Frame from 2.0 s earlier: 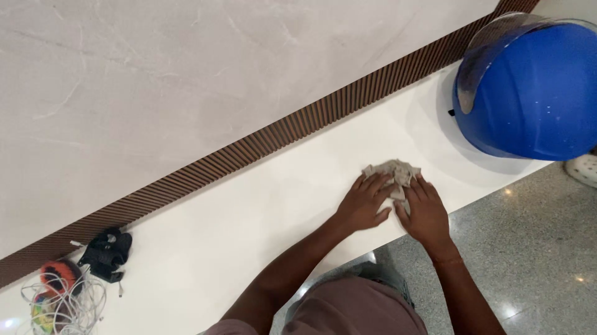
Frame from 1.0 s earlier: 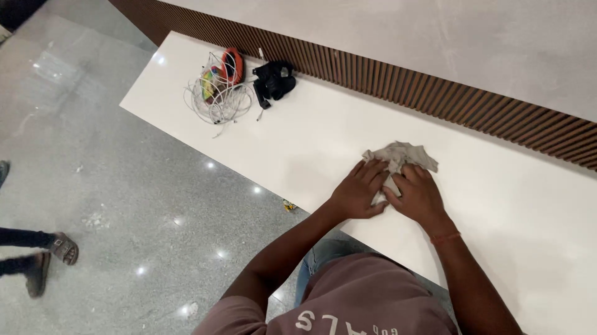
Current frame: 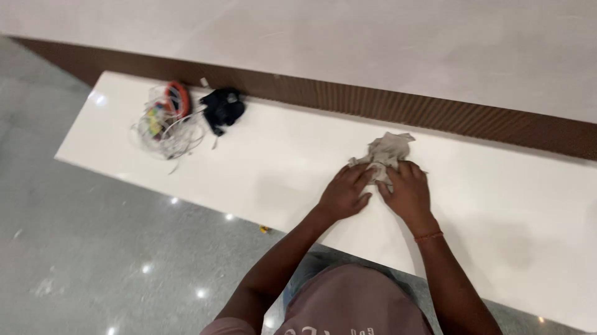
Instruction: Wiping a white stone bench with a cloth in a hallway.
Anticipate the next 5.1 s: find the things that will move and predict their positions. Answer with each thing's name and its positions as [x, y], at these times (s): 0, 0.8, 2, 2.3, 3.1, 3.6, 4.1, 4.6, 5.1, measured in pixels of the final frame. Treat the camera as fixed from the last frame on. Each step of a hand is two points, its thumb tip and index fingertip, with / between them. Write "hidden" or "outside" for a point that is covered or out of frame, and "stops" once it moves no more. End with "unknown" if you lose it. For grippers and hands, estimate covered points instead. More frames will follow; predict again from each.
crumpled grey cloth: [385, 155] [421, 144] [497, 258] [442, 210] [569, 233] outside [536, 257] [584, 203] [588, 255]
left hand: [369, 196]/[373, 168] [407, 167]/[416, 142] [485, 282]/[510, 261] [431, 246]/[433, 211] [525, 258]/[552, 225] [566, 276]/[592, 239] [496, 278]/[534, 253] [554, 237]/[579, 199] [541, 293]/[571, 251]
right hand: [381, 182]/[389, 168] [413, 165]/[425, 146] [487, 280]/[509, 268] [450, 234]/[457, 213] [554, 251]/[583, 246] [587, 274]/outside [522, 279]/[551, 265] [577, 224]/outside [579, 276]/outside

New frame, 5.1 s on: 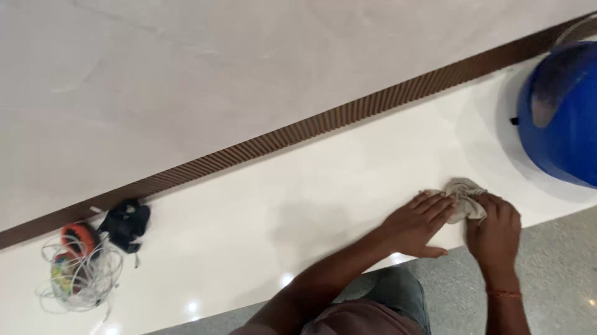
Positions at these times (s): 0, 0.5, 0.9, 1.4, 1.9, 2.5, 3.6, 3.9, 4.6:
crumpled grey cloth: [463, 199] [282, 156] [105, 221] [185, 211] [208, 229] [375, 176] [261, 189] [202, 232] [380, 239]
left hand: [444, 255]/[449, 205] [280, 196]/[267, 175] [140, 239]/[105, 236] [198, 239]/[169, 217] [223, 259]/[193, 237] [377, 232]/[357, 193] [267, 227]/[247, 203] [235, 268]/[200, 252] [369, 284]/[366, 245]
right hand: [468, 217]/[480, 197] [288, 168]/[294, 145] [123, 235]/[96, 223] [197, 226]/[188, 219] [221, 251]/[204, 249] [383, 190]/[371, 180] [263, 217]/[258, 190] [211, 254]/[196, 237] [366, 261]/[381, 238]

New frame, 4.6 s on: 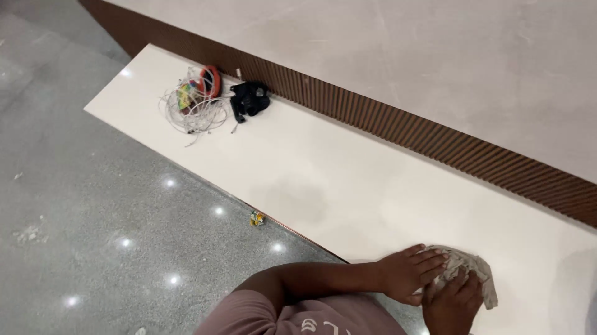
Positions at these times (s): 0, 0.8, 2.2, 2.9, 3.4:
crumpled grey cloth: [459, 269] [363, 192] [532, 287] [571, 241] [557, 226]
left hand: [423, 298]/[442, 265] [358, 220]/[352, 186] [478, 322]/[507, 299] [545, 250]/[559, 236] outside
right hand: [431, 279]/[463, 268] [361, 223]/[365, 202] [519, 308]/[541, 283] outside outside

